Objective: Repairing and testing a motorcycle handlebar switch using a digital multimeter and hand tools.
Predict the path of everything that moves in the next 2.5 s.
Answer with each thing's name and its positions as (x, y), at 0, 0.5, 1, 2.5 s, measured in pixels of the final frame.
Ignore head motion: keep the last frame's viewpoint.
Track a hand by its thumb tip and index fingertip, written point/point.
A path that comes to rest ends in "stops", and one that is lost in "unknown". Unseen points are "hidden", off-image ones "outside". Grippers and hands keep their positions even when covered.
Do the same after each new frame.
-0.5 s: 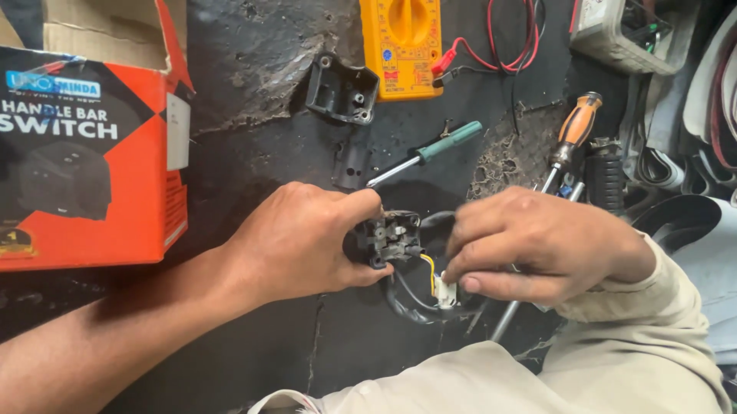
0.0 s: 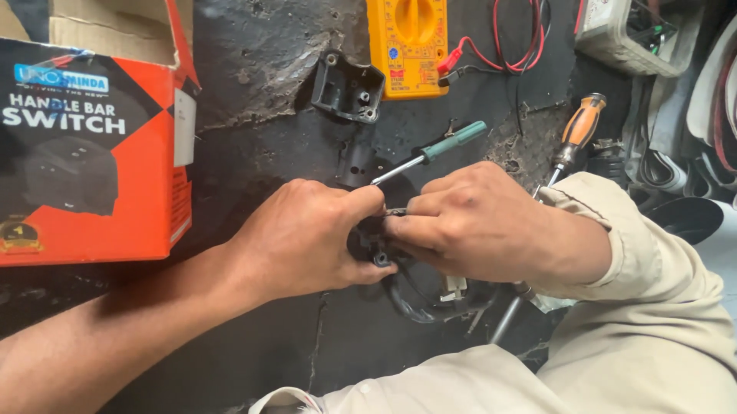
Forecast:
left hand: (383, 270)/(364, 223) (381, 271)/(360, 226) (382, 275)/(368, 223) (415, 244)/(363, 248)
right hand: (405, 251)/(401, 237) (402, 253)/(391, 235) (437, 181)/(433, 168) (396, 260)/(374, 268)

